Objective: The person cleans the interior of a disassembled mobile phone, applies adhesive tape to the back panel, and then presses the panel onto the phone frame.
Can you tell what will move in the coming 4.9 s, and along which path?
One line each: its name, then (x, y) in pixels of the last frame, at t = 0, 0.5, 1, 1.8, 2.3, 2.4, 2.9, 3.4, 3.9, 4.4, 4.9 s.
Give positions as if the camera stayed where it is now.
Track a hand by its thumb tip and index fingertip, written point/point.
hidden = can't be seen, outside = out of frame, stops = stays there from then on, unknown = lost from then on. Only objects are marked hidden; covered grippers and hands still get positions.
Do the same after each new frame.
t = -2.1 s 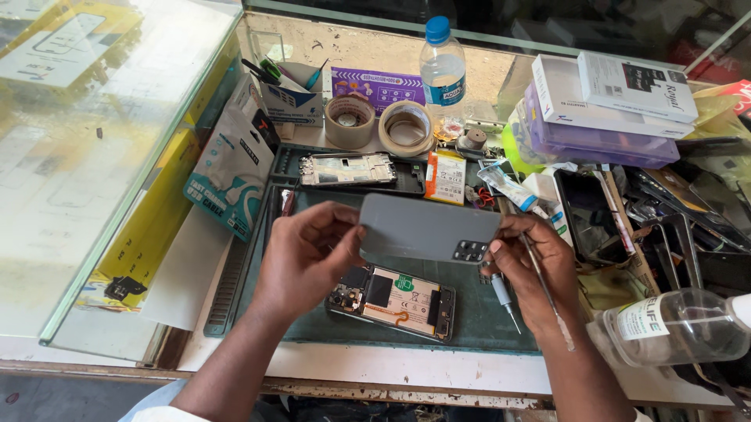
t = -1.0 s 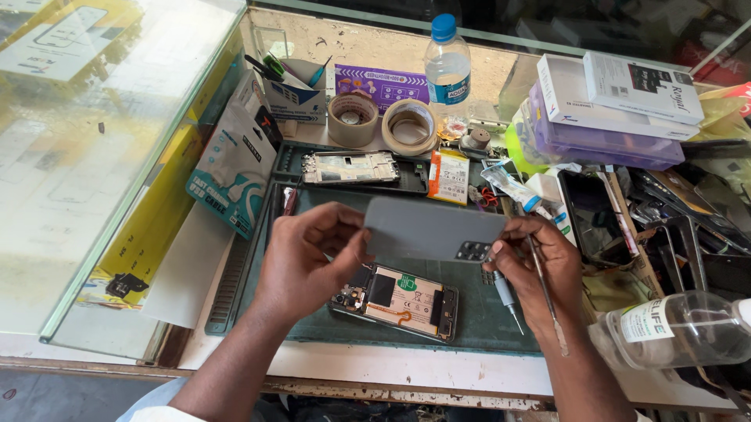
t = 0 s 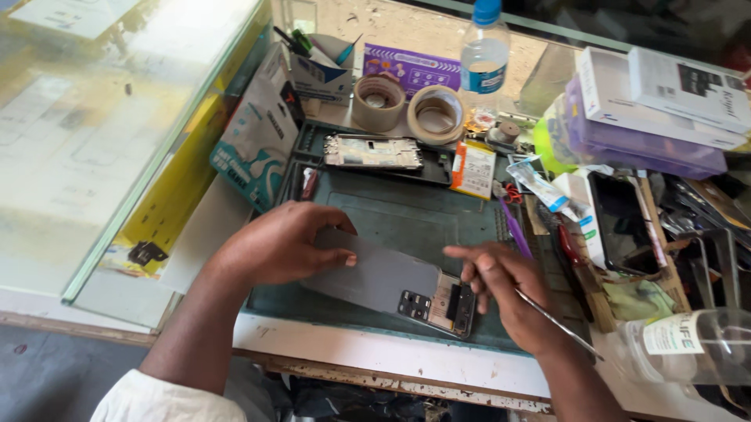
thin metal scraper tool: (542, 312) (520, 276) (515, 270) (513, 271) (510, 269) (511, 268) (513, 268) (509, 269) (509, 269) (513, 270) (509, 314)
left hand: (358, 261)/(355, 233) (373, 288)/(348, 230) (390, 293)/(350, 221) stops
right hand: (482, 261)/(453, 255) (468, 280)/(459, 278) (463, 283)/(459, 286) (462, 289)/(465, 292) (463, 287)/(464, 290) (464, 285)/(465, 288) (466, 285)/(468, 288) (463, 286)/(466, 291) (462, 287)/(463, 290) (470, 288)/(470, 293) (475, 310)/(471, 339)

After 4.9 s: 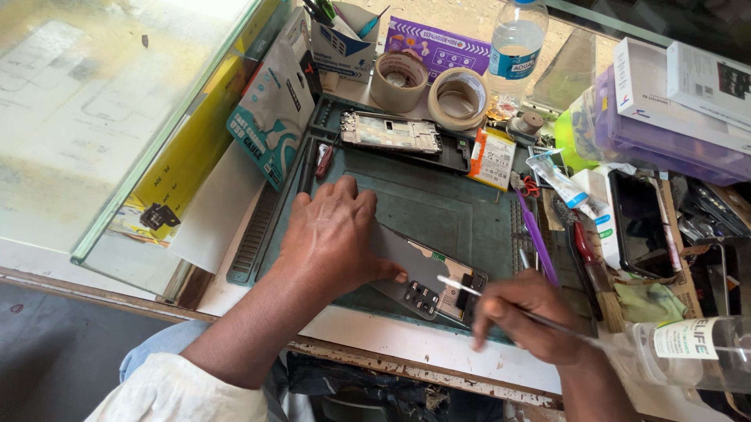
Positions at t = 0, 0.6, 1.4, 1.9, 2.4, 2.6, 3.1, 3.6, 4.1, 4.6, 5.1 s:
phone back panel, grey inside and iridescent outside: (390, 256) (402, 266) (435, 226) (465, 231) (471, 236) (469, 236) (470, 242) (460, 263) (435, 276) (371, 292) (373, 296)
thin metal scraper tool: (523, 312) (545, 284) (531, 292) (561, 282) (571, 280) (567, 278) (559, 283) (549, 306) (588, 298) (520, 281) (520, 310)
left hand: (400, 283)/(366, 211) (397, 231)/(375, 215) (413, 191)/(397, 196) (428, 219)/(413, 222) (443, 249)/(436, 243) (442, 249)/(435, 242) (442, 260)/(433, 249) (460, 274)/(440, 256) (451, 264)/(446, 239) (382, 289)/(414, 241) (384, 286)/(408, 249)
right hand: (490, 305)/(481, 334) (530, 254)/(495, 250) (478, 281)/(474, 267) (508, 253)/(500, 249) (529, 241)/(516, 240) (531, 240)/(516, 238) (517, 247)/(515, 250) (501, 267)/(493, 271) (581, 250)/(522, 231) (476, 275)/(475, 263) (460, 291)/(470, 281)

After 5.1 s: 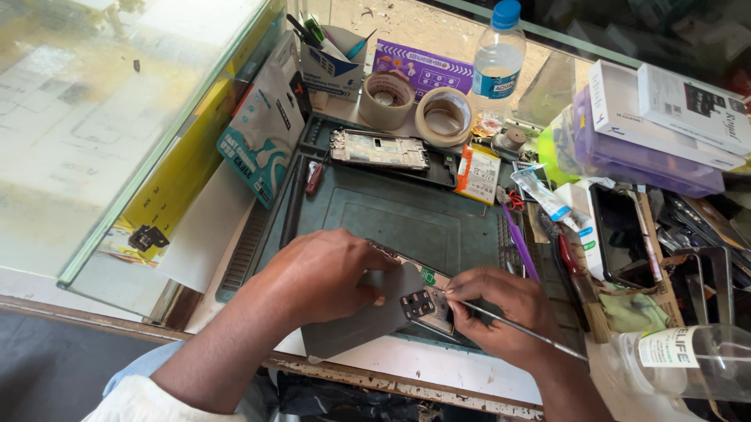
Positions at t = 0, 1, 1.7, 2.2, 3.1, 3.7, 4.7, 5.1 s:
thin metal scraper tool: (509, 324) (492, 334) (500, 336) (483, 326) stops
right hand: (450, 306)/(460, 296) (448, 314)/(451, 299) (449, 309)/(454, 300) (440, 304)/(441, 290) (439, 302)/(440, 288) (437, 303)/(446, 292) (437, 305)/(440, 292) (437, 302)/(440, 290)

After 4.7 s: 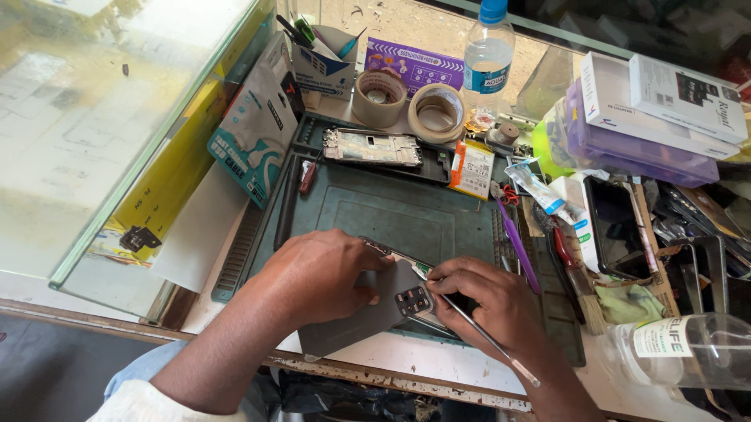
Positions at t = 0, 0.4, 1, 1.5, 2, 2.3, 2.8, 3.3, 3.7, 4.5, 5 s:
phone back panel, grey inside and iridescent outside: (361, 312) (362, 312) (360, 313) (393, 308) (398, 309) (435, 278) (442, 258) (428, 259) (451, 232) (403, 336) (414, 329)
thin metal scraper tool: (475, 325) (473, 321) (488, 314) (517, 298) (525, 291) (561, 280) (570, 286) (557, 287) (570, 288) (529, 294) (531, 307)
left hand: (369, 300)/(388, 265) (369, 301)/(387, 267) (370, 302)/(392, 262) (402, 294)/(435, 266) (410, 299)/(436, 264) (404, 287)/(416, 238) (390, 221)/(386, 222) (376, 200)/(375, 228) (383, 208)/(388, 222) (424, 258)/(407, 275) (424, 250)/(411, 274)
right hand: (432, 300)/(433, 288) (432, 298)/(433, 286) (447, 280)/(450, 272) (458, 274)/(462, 275) (480, 264)/(469, 259) (508, 258)/(524, 251) (518, 262)/(540, 253) (505, 267)/(527, 259) (524, 252)/(540, 244) (474, 282)/(489, 268) (466, 284)/(484, 273)

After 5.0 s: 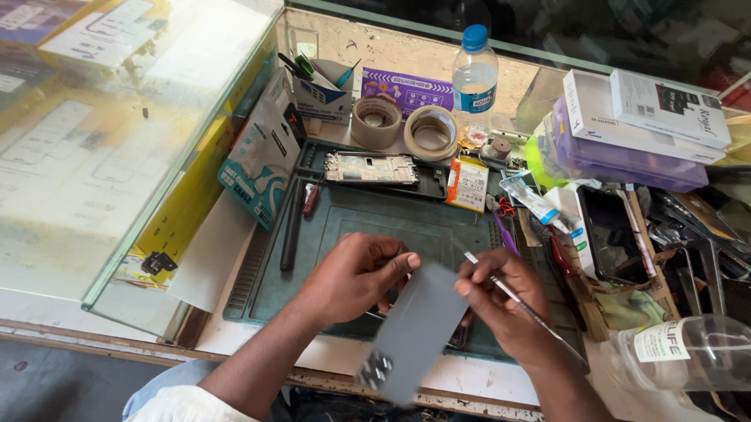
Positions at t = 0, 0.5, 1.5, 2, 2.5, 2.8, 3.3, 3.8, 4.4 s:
phone back panel, grey inside and iridescent outside: (414, 333) (424, 282) (440, 312) (437, 304) (439, 289) (442, 285) (437, 256) (442, 261) (422, 297)
thin metal scraper tool: (524, 307) (539, 291) (513, 299) (515, 299) (519, 294) (520, 294) (542, 285) (531, 315) (492, 331)
left hand: (419, 258)/(409, 281) (403, 257)/(404, 263) (413, 274)/(408, 271) (405, 261)/(403, 262) (396, 239)/(396, 251) (396, 246)/(399, 245) (382, 229)/(390, 221) (393, 230)/(387, 221) (372, 314)/(388, 258)
right hand: (462, 289)/(478, 278) (487, 266)/(502, 259) (467, 285)/(477, 279) (475, 285)/(478, 278) (474, 276)/(482, 270) (480, 275)/(484, 269) (520, 254)/(496, 243) (477, 280)/(484, 263) (450, 330)/(465, 322)

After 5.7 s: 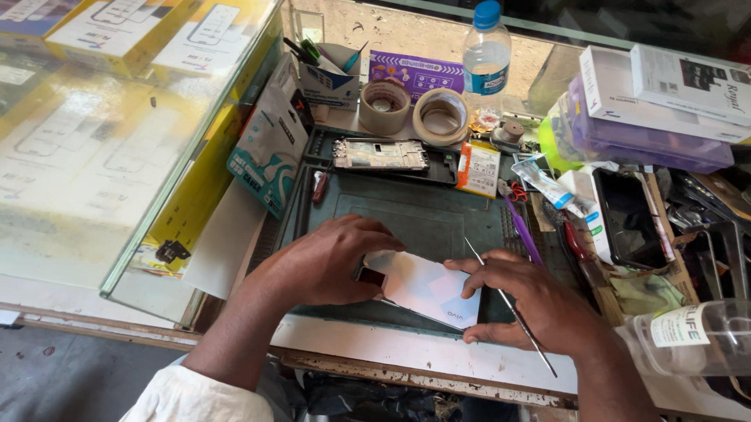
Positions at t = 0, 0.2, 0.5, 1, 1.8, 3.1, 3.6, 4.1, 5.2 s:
phone back panel, grey inside and iridescent outside: (419, 286) (420, 288) (420, 288) (418, 285) (421, 286) (419, 283) (420, 282) (419, 282) (424, 250)
thin metal scraper tool: (510, 306) (511, 305) (543, 270) (527, 260) (517, 261) (491, 296) (491, 298) (499, 301) (521, 284)
left hand: (375, 292)/(402, 248) (377, 300)/(403, 255) (379, 307)/(409, 256) (379, 317)/(405, 253) (386, 314)/(411, 250) (374, 310)/(397, 244) (373, 307)/(396, 245) (371, 304)/(396, 247) (394, 242)/(381, 242)
right hand: (466, 341)/(473, 299) (467, 342)/(475, 299) (494, 266)/(504, 246) (505, 256)/(505, 227) (504, 262)/(515, 263) (464, 331)/(452, 259) (463, 326)/(451, 264) (475, 329)/(458, 260) (488, 268)/(494, 265)

